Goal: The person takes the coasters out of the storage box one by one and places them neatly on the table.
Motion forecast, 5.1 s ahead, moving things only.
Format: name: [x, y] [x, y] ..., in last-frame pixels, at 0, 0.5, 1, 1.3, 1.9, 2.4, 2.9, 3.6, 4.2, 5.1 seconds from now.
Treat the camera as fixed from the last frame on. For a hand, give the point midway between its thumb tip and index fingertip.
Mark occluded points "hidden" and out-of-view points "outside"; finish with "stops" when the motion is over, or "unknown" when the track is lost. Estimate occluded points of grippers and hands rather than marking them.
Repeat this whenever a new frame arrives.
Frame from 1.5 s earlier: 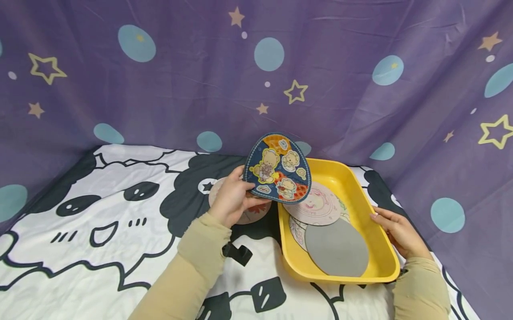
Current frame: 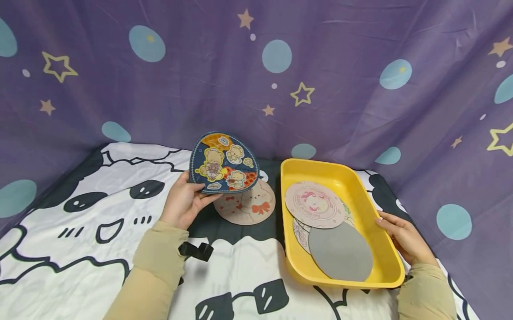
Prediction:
dark blue cartoon bear coaster: [224, 164] [205, 161] [194, 162] [188, 165] [186, 169] [185, 172] [183, 175] [183, 178] [183, 183] [182, 189]
left hand: [197, 173] [180, 170] [168, 171] [163, 174] [160, 178] [159, 181] [159, 182] [157, 184] [160, 186] [162, 190]

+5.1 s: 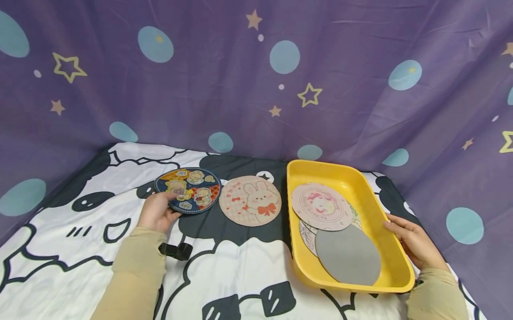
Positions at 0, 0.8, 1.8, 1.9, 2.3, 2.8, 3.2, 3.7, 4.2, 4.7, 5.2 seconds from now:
left hand: [168, 190] [152, 187] [200, 172] [206, 170] [246, 165] [278, 162] [302, 172] [313, 184] [309, 190] [303, 194] [302, 194]

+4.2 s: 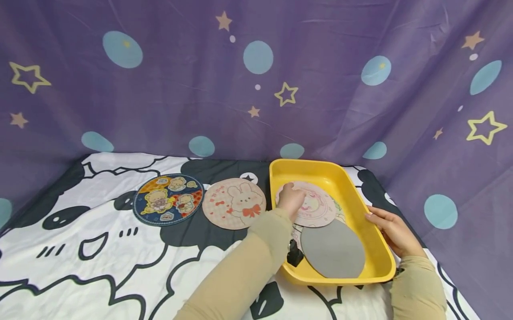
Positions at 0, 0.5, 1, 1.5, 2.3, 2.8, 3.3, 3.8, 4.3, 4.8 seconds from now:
pale pink cartoon girl coaster: [307, 204] [307, 204] [309, 203] [310, 202] [315, 201] [316, 202] [317, 199] [318, 194] [320, 193] [323, 187]
left hand: [292, 188] [287, 193] [285, 193] [284, 193] [296, 200] [299, 202] [296, 197] stops

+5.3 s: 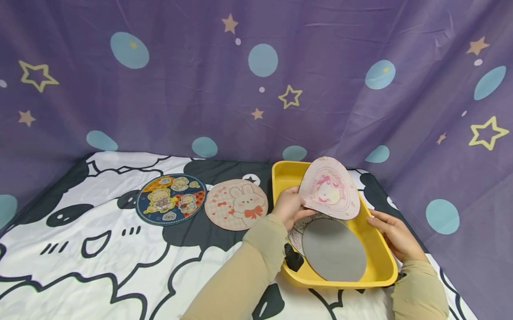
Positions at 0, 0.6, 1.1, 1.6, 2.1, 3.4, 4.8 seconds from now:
pale pink cartoon girl coaster: [329, 188] [338, 178] [321, 170] [298, 167] [283, 167] [234, 165] [175, 164]
left hand: [302, 194] [308, 184] [291, 178] [268, 178] [252, 178] [205, 178] [154, 182]

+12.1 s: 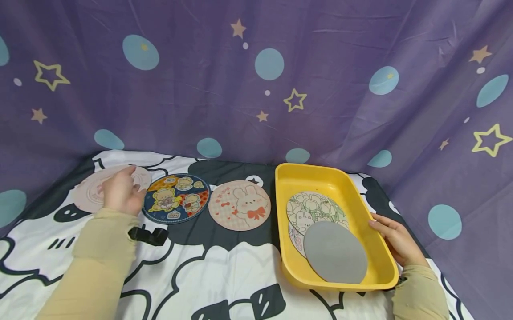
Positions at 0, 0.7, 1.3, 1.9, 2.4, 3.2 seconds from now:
left hand: [116, 171] [138, 158] [158, 154] [178, 151] [191, 147] [216, 146]

